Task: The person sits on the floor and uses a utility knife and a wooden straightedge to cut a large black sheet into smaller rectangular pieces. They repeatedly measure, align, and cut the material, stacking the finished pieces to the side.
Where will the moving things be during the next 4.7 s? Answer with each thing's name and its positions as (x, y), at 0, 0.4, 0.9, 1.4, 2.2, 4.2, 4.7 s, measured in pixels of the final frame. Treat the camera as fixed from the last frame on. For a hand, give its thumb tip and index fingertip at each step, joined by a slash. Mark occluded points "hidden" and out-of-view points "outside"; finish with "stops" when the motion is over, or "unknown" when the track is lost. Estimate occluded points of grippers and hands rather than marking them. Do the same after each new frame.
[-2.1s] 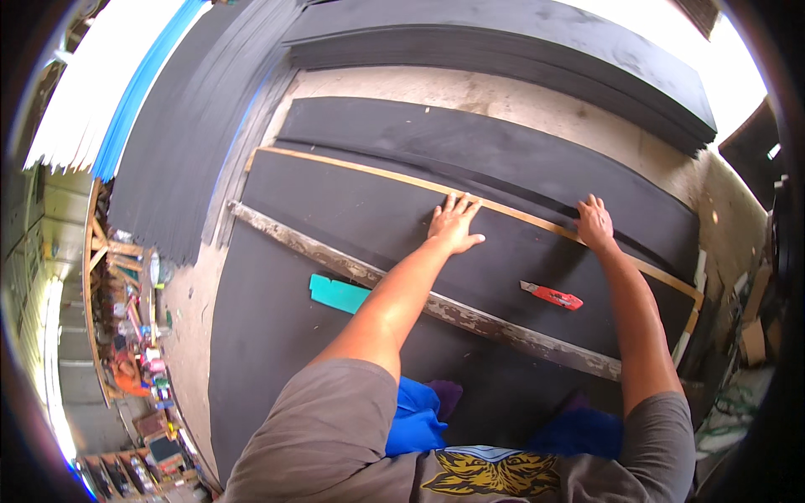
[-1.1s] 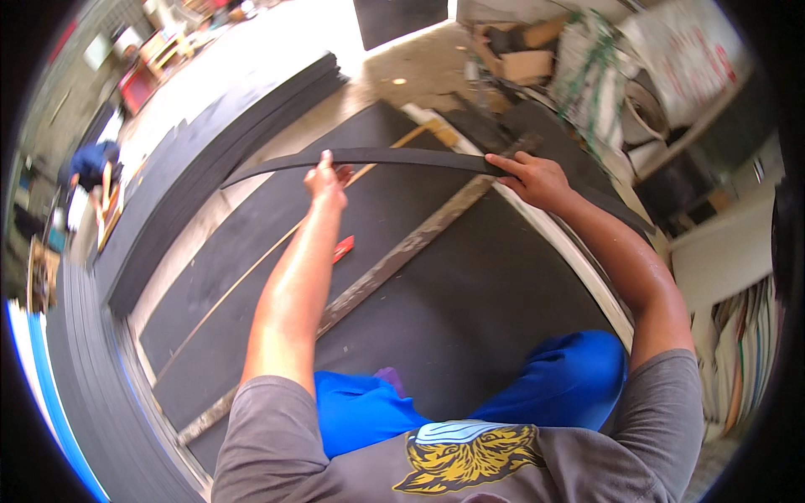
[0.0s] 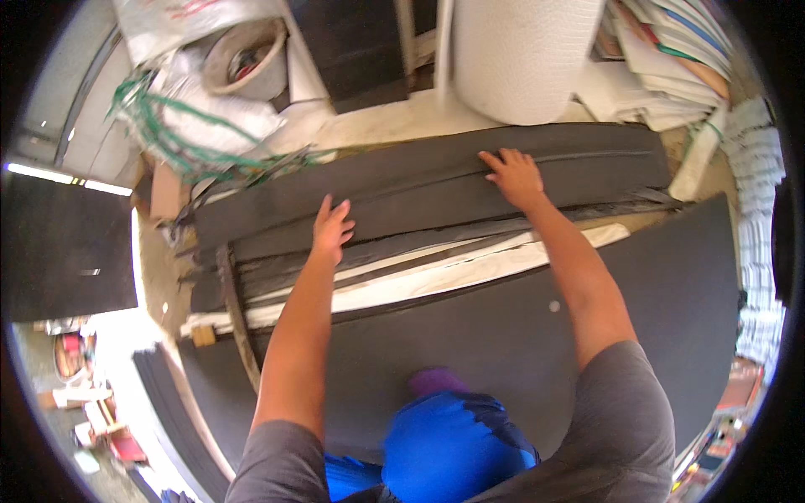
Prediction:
narrow black strip: (430, 182) (413, 171) (413, 171) hidden hidden hidden hidden
large black sheet: (465, 340) (465, 340) (465, 340) (465, 340) (465, 340) (465, 340) (324, 500)
worn brown straightedge: (249, 365) (249, 365) (249, 365) (249, 365) (249, 365) (341, 489) outside
left hand: (351, 199)/(331, 197) (363, 191)/(346, 188) (324, 256)/(317, 251) (282, 402)/(270, 394) (305, 466)/(304, 461) (372, 490)/(350, 486) (305, 501)/outside
right hand: (490, 175)/(485, 152) (505, 160)/(502, 142) (377, 223)/(369, 200) (276, 373)/(251, 365) (285, 460)/(269, 457) (279, 461)/(266, 460) (253, 468)/(243, 466)

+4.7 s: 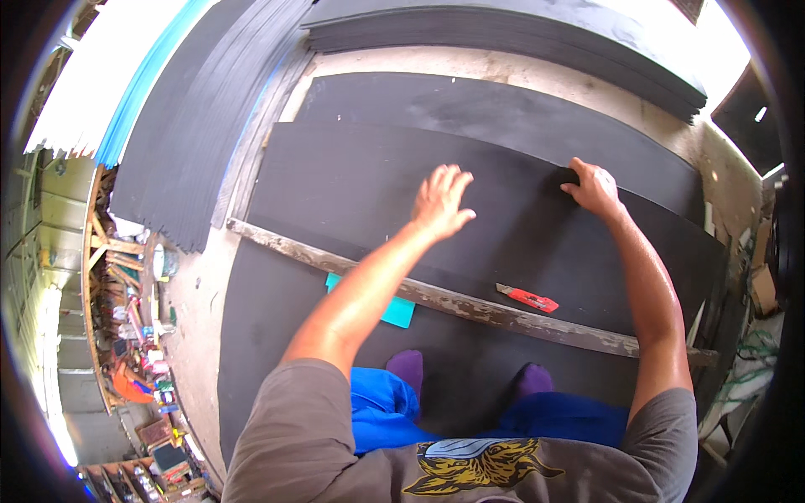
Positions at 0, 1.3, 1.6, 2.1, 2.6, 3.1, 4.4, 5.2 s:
large black sheet: (459, 245) (391, 273) (394, 268) (389, 266) (394, 268) (391, 271) (397, 273) (565, 288)
light wooden plank: hidden (483, 165) (478, 168) (472, 186) (471, 207) (464, 220) (464, 234) hidden
left hand: (471, 215)/(468, 176) (438, 339)/(463, 313) (443, 334)/(466, 311) (441, 333)/(464, 307) (436, 336)/(460, 312) (436, 336)/(462, 315) (433, 338)/(462, 317) (471, 213)/(462, 194)
right hand: (566, 186)/(575, 170) (548, 213)/(525, 157) (548, 218)/(520, 170) (541, 239)/(514, 193) (529, 261)/(505, 215) (525, 272)/(500, 226) (524, 288)/(502, 241) (555, 155)/(562, 127)

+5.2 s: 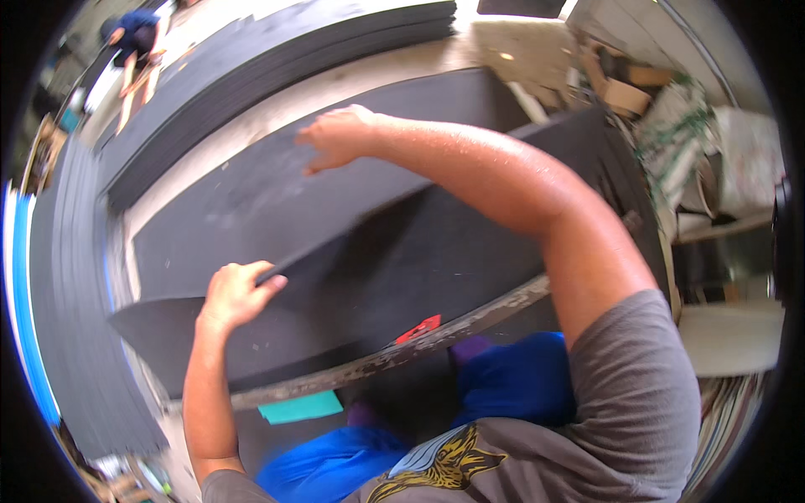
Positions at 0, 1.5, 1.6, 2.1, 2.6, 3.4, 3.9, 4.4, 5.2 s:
large black sheet: (409, 270) (350, 302) (361, 296) (389, 294) (377, 286) stops
teal notched template: (301, 407) (301, 407) (301, 407) (301, 407) (301, 407) (266, 419) (250, 305) (385, 209) (538, 156)
left hand: (282, 283)/(269, 272) (328, 253)/(306, 229) (324, 257)/(302, 234) (318, 286)/(304, 253) (290, 386)/(269, 363) (242, 402)/(250, 403) (222, 287)/(225, 275) (358, 199)/(327, 172) (507, 140)/(494, 125)
right hand: (315, 177)/(310, 145) (408, 212)/(404, 182) (403, 214)/(399, 184) (376, 249)/(366, 220) (333, 361)/(311, 341) (309, 421)/(270, 399) (295, 325)/(257, 286) (413, 249)/(391, 195) (524, 185)/(535, 158)

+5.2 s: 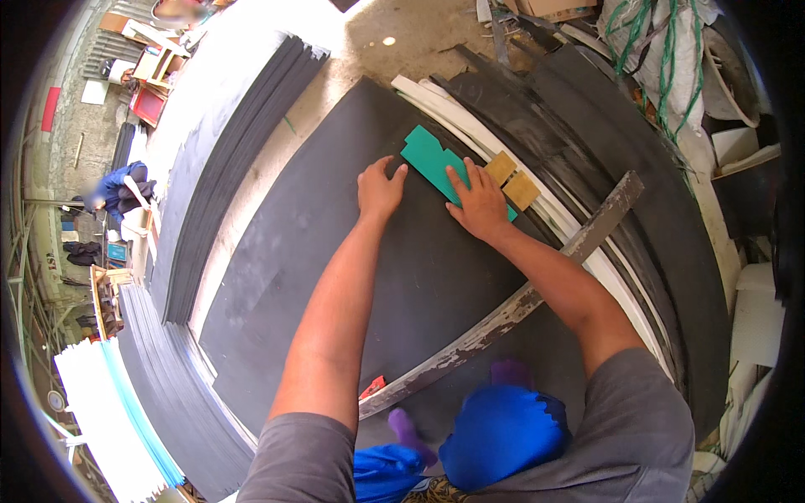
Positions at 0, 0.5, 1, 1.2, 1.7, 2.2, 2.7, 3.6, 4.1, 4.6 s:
red utility knife: (374, 387) (374, 387) (374, 387) (374, 387) (374, 387) (374, 387) (374, 387) (375, 385) (369, 372) (406, 326)
left hand: (404, 167)/(389, 154) (413, 133)/(402, 122) (412, 130)/(404, 120) (409, 129)/(403, 121) (408, 128)/(404, 124) (405, 156)/(394, 141) (364, 263)/(351, 242) (356, 353)/(346, 335) (346, 341)/(343, 335) (348, 255)/(345, 250)
right hand: (453, 205)/(451, 168) (443, 193)/(447, 158) (443, 190)/(445, 155) (440, 189)/(444, 155) (439, 186)/(442, 154) (442, 186)/(445, 151) (439, 201)/(431, 164) (399, 373)/(394, 370) (399, 361)/(392, 357) (427, 311)/(423, 304)

